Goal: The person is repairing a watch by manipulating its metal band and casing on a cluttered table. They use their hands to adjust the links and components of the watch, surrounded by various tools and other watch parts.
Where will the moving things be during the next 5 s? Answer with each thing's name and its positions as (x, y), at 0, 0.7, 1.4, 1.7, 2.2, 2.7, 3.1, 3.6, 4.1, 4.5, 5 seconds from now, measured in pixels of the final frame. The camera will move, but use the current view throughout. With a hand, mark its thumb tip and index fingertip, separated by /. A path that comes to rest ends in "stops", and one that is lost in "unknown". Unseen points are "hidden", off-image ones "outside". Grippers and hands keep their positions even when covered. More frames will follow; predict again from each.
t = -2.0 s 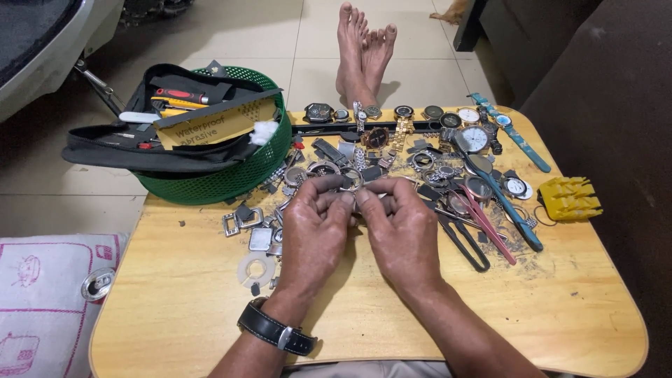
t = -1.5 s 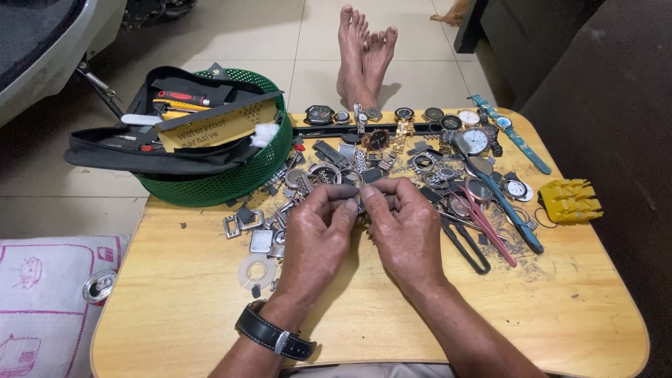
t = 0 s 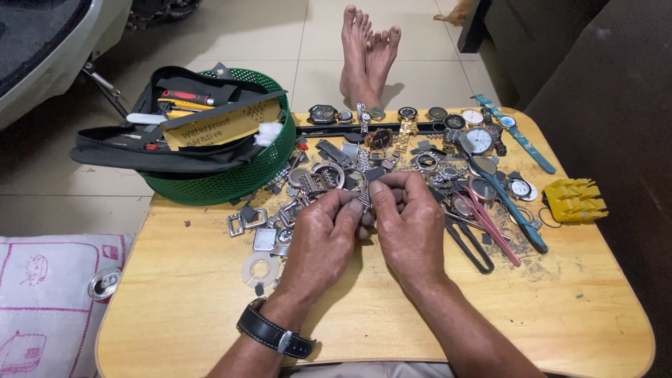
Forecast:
right hand: (377, 187)/(380, 183) (373, 188)/(374, 183) (370, 188)/(369, 186) (372, 185)/(371, 183) (363, 192)/(365, 191) (370, 188)/(371, 188) (370, 191)/(368, 193) (376, 185)/(373, 187) (369, 185)/(369, 188) (371, 184)/(370, 187) (374, 183)/(374, 184)

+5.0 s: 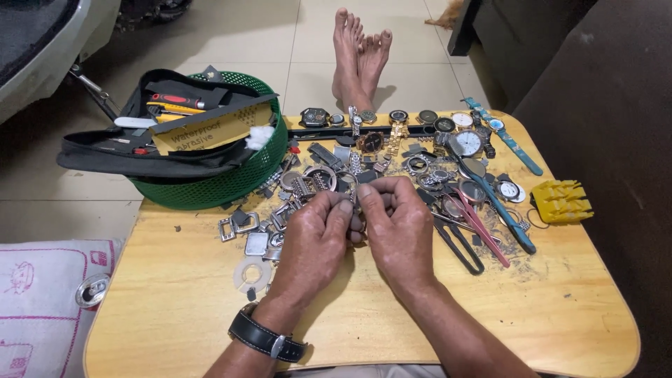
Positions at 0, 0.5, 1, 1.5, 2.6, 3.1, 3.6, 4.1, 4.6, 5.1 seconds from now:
left hand: (344, 206)/(358, 206) (348, 211)/(362, 212) (350, 210)/(361, 215) (349, 207)/(365, 210) (346, 201)/(360, 206) (340, 195)/(358, 207) (346, 198)/(357, 203) (341, 198)/(358, 208) (338, 202)/(355, 201) (337, 193)/(354, 205)
right hand: (366, 187)/(367, 189) (363, 187)/(365, 189) (357, 190)/(358, 192) (362, 183)/(364, 188) (368, 187)/(370, 183) (354, 193)/(354, 190) (355, 190)/(354, 187) (360, 192)/(355, 189) (355, 196)/(355, 187) (357, 196)/(350, 188)

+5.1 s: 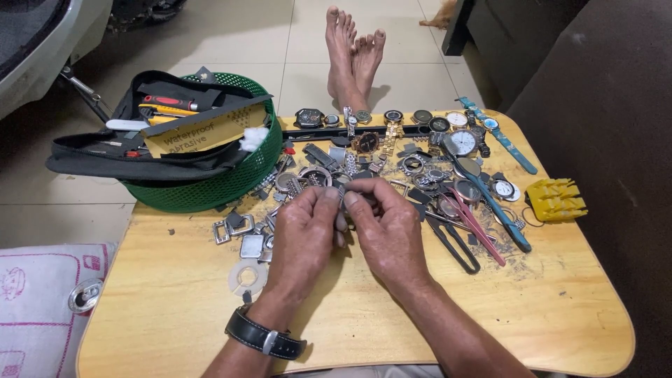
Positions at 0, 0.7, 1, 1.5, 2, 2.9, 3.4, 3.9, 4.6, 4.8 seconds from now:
right hand: (352, 197)/(345, 189) (348, 198)/(345, 193) (352, 191)/(350, 187) (351, 191)/(350, 182) (352, 195)/(349, 190) (352, 193)/(356, 184) (353, 195)/(355, 186) (358, 194)/(362, 180) (358, 189)/(362, 178) (351, 194)/(350, 188)

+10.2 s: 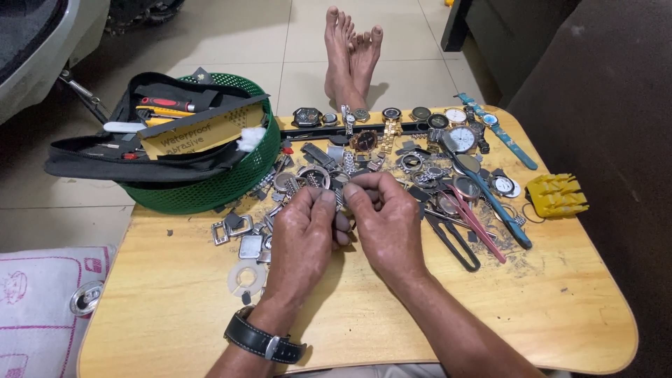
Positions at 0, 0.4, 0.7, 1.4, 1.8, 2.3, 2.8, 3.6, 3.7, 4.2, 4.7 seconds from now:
left hand: (326, 197)/(344, 208) (325, 193)/(341, 204) (324, 196)/(344, 206) (336, 208)/(350, 201) (330, 203)/(347, 198) (331, 206)/(346, 200) (327, 206)/(343, 200) (332, 208)/(348, 193) (331, 207)/(346, 192) (341, 207)/(347, 199) (341, 202)/(347, 196)

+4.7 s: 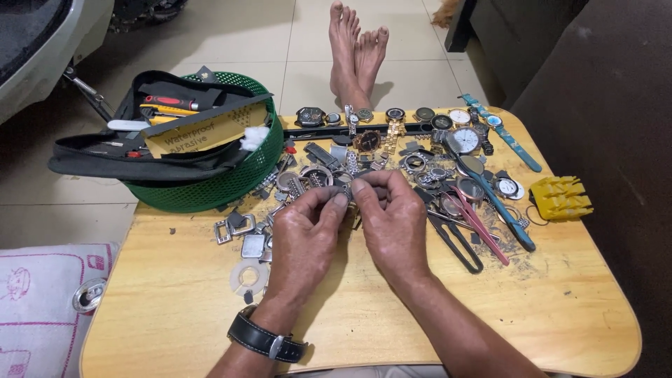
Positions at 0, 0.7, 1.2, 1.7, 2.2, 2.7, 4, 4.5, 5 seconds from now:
left hand: (343, 202)/(349, 196) (335, 205)/(348, 202) (336, 196)/(333, 178) (337, 200)/(330, 180) (329, 202)/(321, 179) (330, 204)/(328, 183) (330, 204)/(322, 181) stops
right hand: (359, 182)/(359, 180) (353, 187)/(351, 186) (353, 189)/(353, 186) (353, 193)/(353, 188) (350, 201)/(349, 193) (351, 197)/(352, 190) (351, 195)/(353, 188) (344, 200)/(349, 191) (351, 198)/(353, 189)

